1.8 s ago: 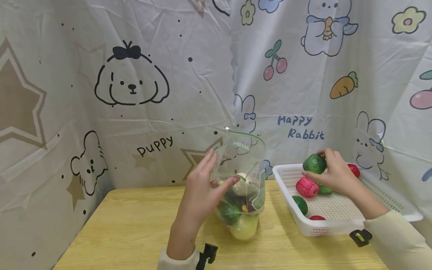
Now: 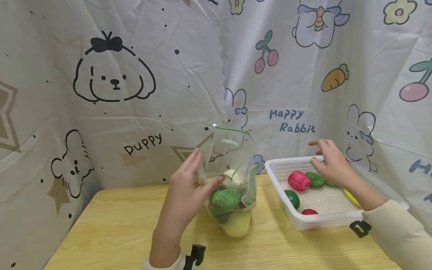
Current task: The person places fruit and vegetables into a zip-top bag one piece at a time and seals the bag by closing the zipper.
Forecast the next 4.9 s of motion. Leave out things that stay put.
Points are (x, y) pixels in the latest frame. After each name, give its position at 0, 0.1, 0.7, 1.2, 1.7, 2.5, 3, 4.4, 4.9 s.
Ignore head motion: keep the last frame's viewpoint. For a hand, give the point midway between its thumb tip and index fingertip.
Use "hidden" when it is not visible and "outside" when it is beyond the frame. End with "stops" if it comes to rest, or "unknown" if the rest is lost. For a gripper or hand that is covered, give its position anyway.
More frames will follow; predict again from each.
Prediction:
red toy tomato: (342, 165) (342, 165) (341, 182) (341, 194) (329, 201) (325, 205) (283, 144) (221, 173) (221, 173)
right hand: (302, 151) (321, 153) unknown

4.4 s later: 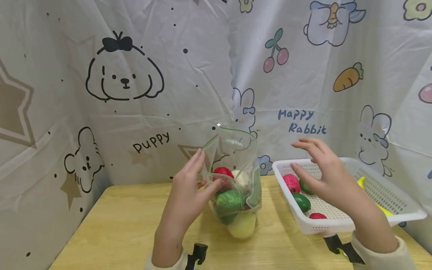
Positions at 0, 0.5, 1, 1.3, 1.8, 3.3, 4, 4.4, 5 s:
clear zip-top bag: (234, 182) (236, 182) (235, 183) (238, 183) (244, 183) stops
red toy tomato: (318, 217) (318, 217) (314, 216) (312, 215) (308, 214) (242, 184) stops
left hand: (210, 165) (210, 164) (210, 164) (217, 164) (228, 164) (227, 164) (223, 175) (217, 172) (221, 175)
right hand: (282, 158) (303, 200) (297, 211) (298, 213) (300, 211) (253, 161) (262, 168) (264, 170) (295, 174)

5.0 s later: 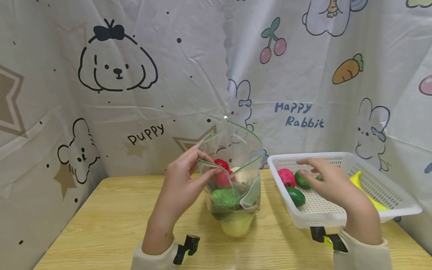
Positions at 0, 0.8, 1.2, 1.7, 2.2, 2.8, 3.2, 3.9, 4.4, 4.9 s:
dark green toy lime: (296, 197) (297, 201) (298, 202) (299, 180) (296, 135) (263, 142) (253, 145) (247, 191) stops
left hand: (211, 167) (213, 167) (213, 167) (213, 161) (216, 159) (219, 161) (221, 160) (219, 158) (214, 155) (211, 155)
right hand: (288, 169) (286, 198) (288, 201) (287, 178) (286, 137) (260, 148) (256, 147) (262, 147) (293, 139) (290, 156)

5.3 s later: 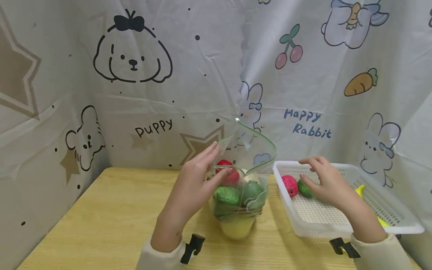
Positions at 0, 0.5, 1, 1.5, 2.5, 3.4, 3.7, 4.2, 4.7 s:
pink toy cabbage: (289, 186) (289, 186) (289, 187) (291, 184) (273, 116) (241, 170) stops
right hand: (291, 169) (283, 172) (279, 187) (281, 182) (268, 118) (257, 136) (275, 132) (285, 168) (296, 183)

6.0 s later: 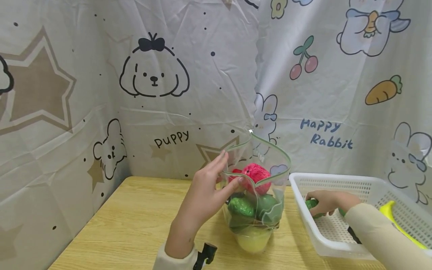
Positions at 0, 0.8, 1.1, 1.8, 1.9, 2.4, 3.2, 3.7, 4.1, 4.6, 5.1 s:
green toy cabbage: (314, 207) (311, 194) (313, 175) (284, 134) (276, 137) (250, 154) (244, 160) stops
glossy green toy fruit: (342, 211) (342, 211) (342, 211) (342, 211) (342, 211) (342, 211) (342, 211) (342, 211) (350, 211) (350, 219) (346, 221)
left hand: (231, 165) (230, 165) (231, 165) (231, 166) (231, 166) (231, 166) (232, 167) (232, 182) (236, 174) stops
right hand: (299, 208) (298, 194) (298, 172) (274, 136) (267, 139) (251, 149) (278, 149) (325, 186) (333, 201) (331, 209) (330, 209)

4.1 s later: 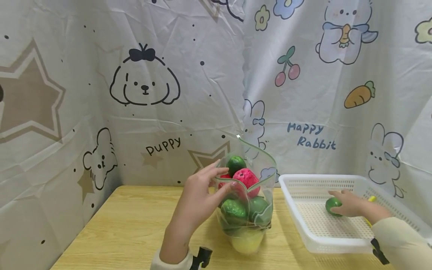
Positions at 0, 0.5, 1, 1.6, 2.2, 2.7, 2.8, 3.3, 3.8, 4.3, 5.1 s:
clear zip-top bag: (246, 195) (246, 195) (246, 196) (245, 195) (241, 196) (239, 197) (239, 197) (238, 198) (239, 193) (239, 201) (237, 205)
glossy green toy fruit: (334, 206) (334, 214) (331, 216) (311, 176) (243, 155) (218, 189) stops
left hand: (227, 176) (228, 177) (227, 175) (226, 174) (224, 174) (225, 173) (225, 174) (224, 197) (217, 172) (217, 165) (221, 179)
right hand: (320, 199) (318, 207) (317, 207) (302, 174) (250, 153) (243, 155) (245, 155) (251, 182) (263, 160) (269, 162) (287, 155)

